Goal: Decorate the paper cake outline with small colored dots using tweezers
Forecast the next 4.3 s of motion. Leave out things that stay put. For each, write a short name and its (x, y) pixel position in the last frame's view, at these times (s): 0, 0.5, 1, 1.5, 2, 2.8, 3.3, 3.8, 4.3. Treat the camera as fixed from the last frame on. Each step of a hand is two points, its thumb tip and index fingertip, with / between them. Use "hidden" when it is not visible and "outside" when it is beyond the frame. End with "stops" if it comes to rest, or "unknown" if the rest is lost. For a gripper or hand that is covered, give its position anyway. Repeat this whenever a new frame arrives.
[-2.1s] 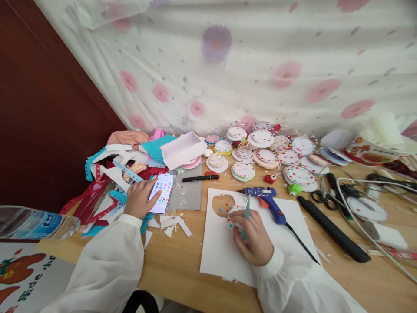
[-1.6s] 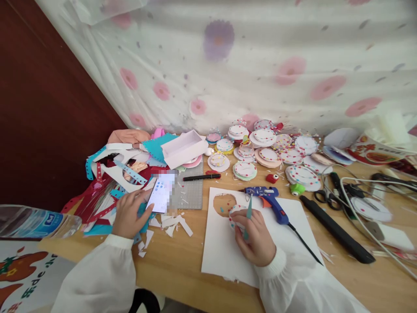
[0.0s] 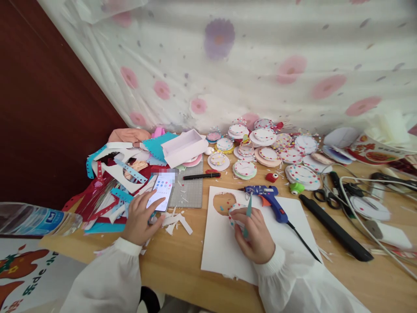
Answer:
left hand: (161, 214)/(164, 200) (162, 214)/(165, 200) (161, 209)/(164, 194) (162, 214)/(167, 204) (160, 208)/(163, 195) (150, 208)/(152, 196) (152, 203)/(153, 191) (158, 193)/(158, 181) (166, 193)/(157, 177)

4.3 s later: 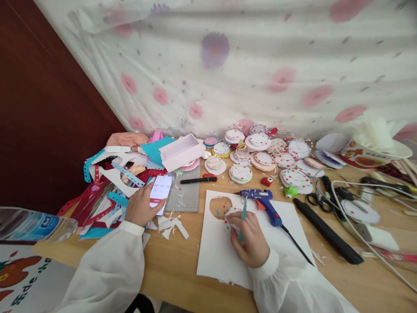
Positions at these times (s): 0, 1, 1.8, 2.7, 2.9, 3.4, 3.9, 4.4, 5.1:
smartphone: (160, 194) (150, 178) stops
teal tweezers: (244, 215) (252, 217) (282, 209) hidden hidden hidden (258, 227) stops
left hand: (164, 197)/(155, 180) (156, 186)/(146, 170) (241, 234)/(233, 205) (238, 239)/(234, 210) (239, 241)/(235, 211) (240, 244)/(233, 205) (230, 223)/(231, 218) (227, 220)/(233, 217) (237, 233)/(236, 214)
right hand: (236, 230)/(228, 224) (240, 229)/(234, 223) (294, 212)/(272, 200) (248, 220)/(245, 214) (245, 221)/(242, 216) stops

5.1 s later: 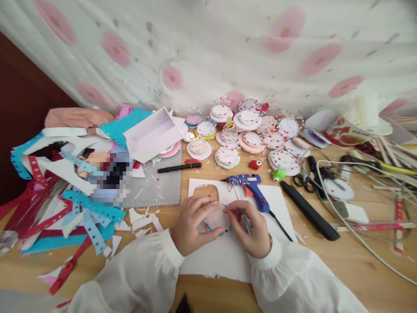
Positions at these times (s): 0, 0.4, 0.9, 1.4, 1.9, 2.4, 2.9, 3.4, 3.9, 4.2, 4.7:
teal tweezers: (245, 219) (244, 217) (242, 213) (251, 230) (240, 219) (209, 196) (224, 205) (236, 217) (229, 226) (233, 231) (237, 237)
round paper cake with red and blue dots: (218, 219) (218, 218) (220, 228) stops
left hand: (223, 229)/(221, 208) (222, 229)/(221, 208) (213, 208)/(218, 207) (219, 215)/(221, 216) (217, 208)/(222, 210) (192, 191)/(196, 190) (214, 201)/(220, 202) (220, 209)/(225, 210) (209, 224)/(211, 226) (209, 238)/(205, 237) (211, 251)/(202, 245)
right hand: (231, 214)/(230, 210) (237, 212)/(233, 207) (256, 226)/(246, 232) (253, 240)/(242, 245) (251, 223)/(240, 217) (260, 221)/(248, 224) (229, 233)/(239, 204) (248, 228)/(238, 229) (246, 231)/(237, 231) (246, 231)/(238, 231) (245, 237)/(236, 236)

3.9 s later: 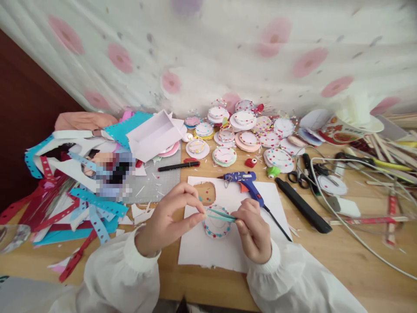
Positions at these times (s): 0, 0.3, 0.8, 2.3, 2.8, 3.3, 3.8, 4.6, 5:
teal tweezers: (222, 216) (226, 222) (229, 227) (240, 217) (237, 216) (239, 212) (229, 212) (232, 224) (227, 227)
left hand: (203, 213)/(204, 214) (202, 225)/(199, 225) (203, 235)/(196, 231) (165, 243)/(154, 239) unknown
right hand: (238, 221)/(230, 221) (238, 221)/(231, 221) (237, 226)/(229, 226) (245, 220)/(237, 217) (243, 220)/(235, 217) (248, 219)/(237, 214) (238, 216)/(232, 209) (226, 225)/(219, 212) (222, 227)/(215, 212)

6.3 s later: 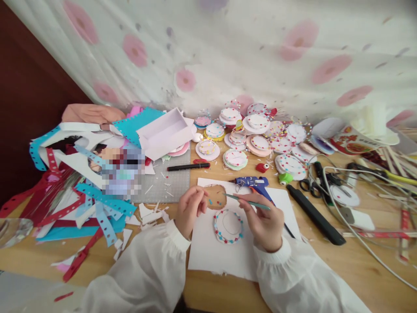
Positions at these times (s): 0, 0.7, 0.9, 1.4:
teal tweezers: (249, 203) (237, 199) (244, 201) (239, 201)
right hand: (240, 201)/(238, 199) (233, 198)/(230, 196) (238, 200)/(235, 198) (233, 200)/(231, 201)

